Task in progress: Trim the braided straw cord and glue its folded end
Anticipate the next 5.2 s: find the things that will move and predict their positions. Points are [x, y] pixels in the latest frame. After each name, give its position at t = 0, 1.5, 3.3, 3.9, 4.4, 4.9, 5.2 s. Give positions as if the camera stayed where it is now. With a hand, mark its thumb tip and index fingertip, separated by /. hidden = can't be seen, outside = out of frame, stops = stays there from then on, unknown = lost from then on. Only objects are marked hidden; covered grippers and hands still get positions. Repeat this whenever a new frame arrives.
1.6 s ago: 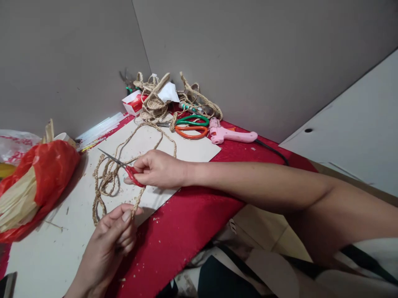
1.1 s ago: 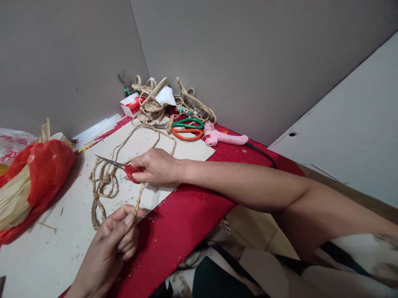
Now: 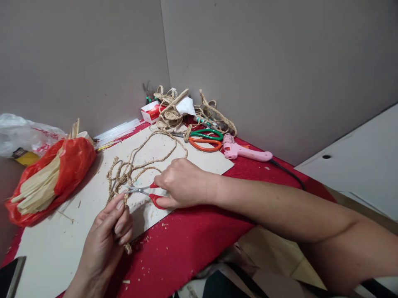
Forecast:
small red-handled scissors: [149, 192] [141, 163] [159, 89] [130, 133] [140, 141] [131, 134] [147, 175]
long braided straw cord: [124, 176] [114, 187] [109, 211] [111, 201] [113, 192] stops
left hand: [126, 202]/[127, 199] [144, 207]/[150, 212] unknown
right hand: [155, 202]/[164, 188] [132, 164]/[125, 176] [150, 69]/[151, 104] [112, 128]/[128, 156] [129, 143]/[138, 157] [122, 143]/[140, 143] [149, 188]/[162, 181]

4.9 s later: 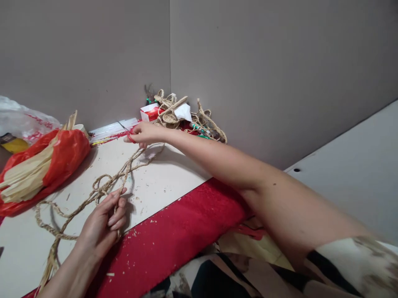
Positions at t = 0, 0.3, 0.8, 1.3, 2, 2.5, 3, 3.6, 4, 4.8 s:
small red-handled scissors: [131, 131] [142, 172] [147, 198] [148, 197] [148, 194] [147, 194] [148, 196] [146, 187] stops
left hand: [122, 196]/[125, 192] [119, 199]/[122, 194] [123, 201]/[126, 194] [130, 206]/[128, 197] [132, 206]/[130, 197] [131, 203]/[129, 195] [133, 203]/[131, 196] [126, 199]/[127, 197] [126, 196]/[130, 191] [128, 200]/[129, 188]
right hand: [121, 139]/[138, 141] [142, 184]/[156, 178] [156, 203]/[159, 192] [156, 203]/[161, 194] [155, 200]/[163, 193] [157, 198]/[164, 195] [157, 201]/[165, 197] [154, 193]/[165, 191] [154, 193]/[160, 189] [153, 195]/[158, 188]

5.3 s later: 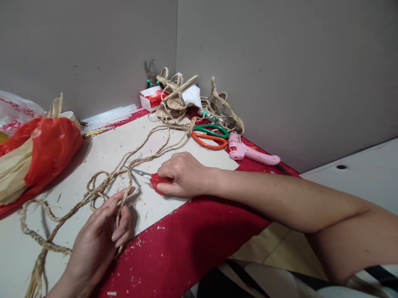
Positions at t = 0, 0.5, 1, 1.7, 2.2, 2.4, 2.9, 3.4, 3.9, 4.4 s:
small red-handled scissors: [151, 177] [147, 200] [149, 199] [148, 199] [149, 197] [148, 190] [151, 198] [150, 193] [150, 188] [151, 189]
left hand: [121, 202]/[131, 192] [119, 210]/[123, 199] [128, 208]/[125, 191] [131, 206]/[123, 197] [132, 206]/[130, 200] [130, 207]/[133, 199] [132, 207]/[132, 200] [134, 207]/[129, 194] [134, 208]/[127, 193] [131, 208]/[127, 191]
right hand: [156, 184]/[166, 185] [158, 203]/[166, 195] [160, 204]/[167, 194] [159, 206]/[164, 192] [158, 202]/[166, 195] [158, 197]/[166, 190] [160, 202]/[169, 196] [160, 199]/[167, 193] [160, 195]/[169, 189] [161, 194]/[171, 190]

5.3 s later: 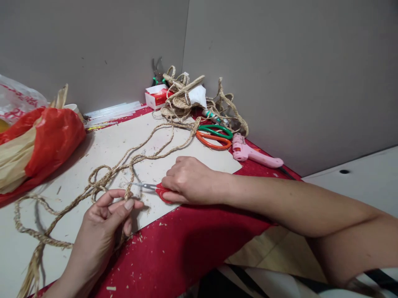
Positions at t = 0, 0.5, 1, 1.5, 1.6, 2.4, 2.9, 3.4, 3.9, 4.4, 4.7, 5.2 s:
small red-handled scissors: [154, 188] [153, 193] [151, 196] [152, 191] [154, 184] [151, 194] [150, 192] [154, 183] [158, 163] [151, 176] [149, 171] [152, 159]
long braided straw cord: [109, 175] [109, 175] [109, 175] [109, 175] [109, 175] [109, 175] [109, 175] [109, 176] [112, 174] [118, 174] stops
left hand: [134, 201]/[125, 195] [134, 200]/[128, 193] [134, 200]/[128, 193] [132, 200]/[125, 194] [131, 200]/[125, 193] [133, 200]/[127, 194] [132, 202]/[127, 194] [132, 202]/[138, 194] [135, 205]/[145, 196] [140, 215]/[136, 221] [141, 212]/[140, 213] [141, 207]/[145, 205]
right hand: [163, 195]/[172, 189] [163, 199]/[171, 191] [162, 203]/[168, 188] [161, 195]/[171, 189] [161, 192]/[171, 186] [161, 200]/[168, 189] [161, 198]/[168, 188] [161, 191]/[170, 185] [153, 180]/[160, 177] [155, 191]/[173, 189] [151, 186]/[170, 182] [157, 169]/[163, 169]

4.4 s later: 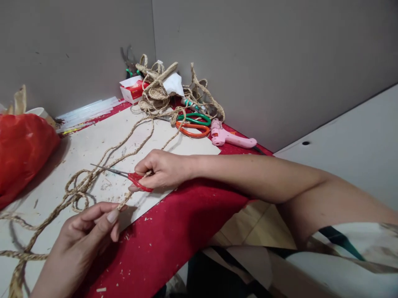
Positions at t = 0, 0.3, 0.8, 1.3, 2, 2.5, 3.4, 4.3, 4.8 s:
small red-handled scissors: [127, 175] [125, 171] [130, 158] [132, 148] [133, 179] [129, 174] [134, 192] [135, 195] [138, 197]
long braided straw cord: [91, 179] [92, 178] [90, 179] [91, 177] [81, 184] [78, 185] [78, 188] [89, 182] [85, 188]
left hand: [120, 216]/[119, 223] [120, 214]/[121, 214] [121, 208]/[127, 205] [121, 214]/[128, 203] [106, 205]/[111, 192] [114, 211]/[124, 203] [99, 204]/[103, 197] [114, 204]/[113, 201] [115, 206]/[118, 207]
right hand: [132, 191]/[151, 185] [129, 186]/[150, 178] [135, 167]/[144, 166] [139, 156]/[144, 154] [139, 190]/[150, 186] [128, 199]/[135, 198] [146, 197]/[157, 188] [145, 203]/[153, 190] [147, 206]/[158, 196]

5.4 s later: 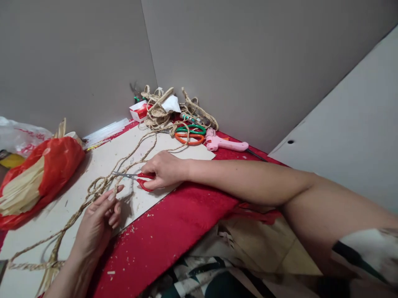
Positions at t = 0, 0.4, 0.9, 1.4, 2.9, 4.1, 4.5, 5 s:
small red-handled scissors: [136, 177] [139, 181] [139, 186] [138, 188] [131, 169] [136, 147] [143, 140] [141, 146]
long braided straw cord: [106, 185] [104, 184] [107, 184] [109, 185] [115, 178] [115, 179] [120, 177] [121, 175]
left hand: [118, 194]/[122, 189] [118, 191]/[122, 191] [122, 195]/[121, 192] [124, 195]/[123, 193] [122, 193]/[119, 189] [127, 207]/[128, 204] [127, 203]/[128, 201] [130, 195]/[125, 193]
right hand: [142, 185]/[152, 180] [145, 189]/[156, 183] [148, 192]/[153, 183] [148, 191]/[153, 186] [134, 182]/[148, 185] [130, 149]/[141, 169] [136, 140]/[145, 163] [133, 145]/[139, 163]

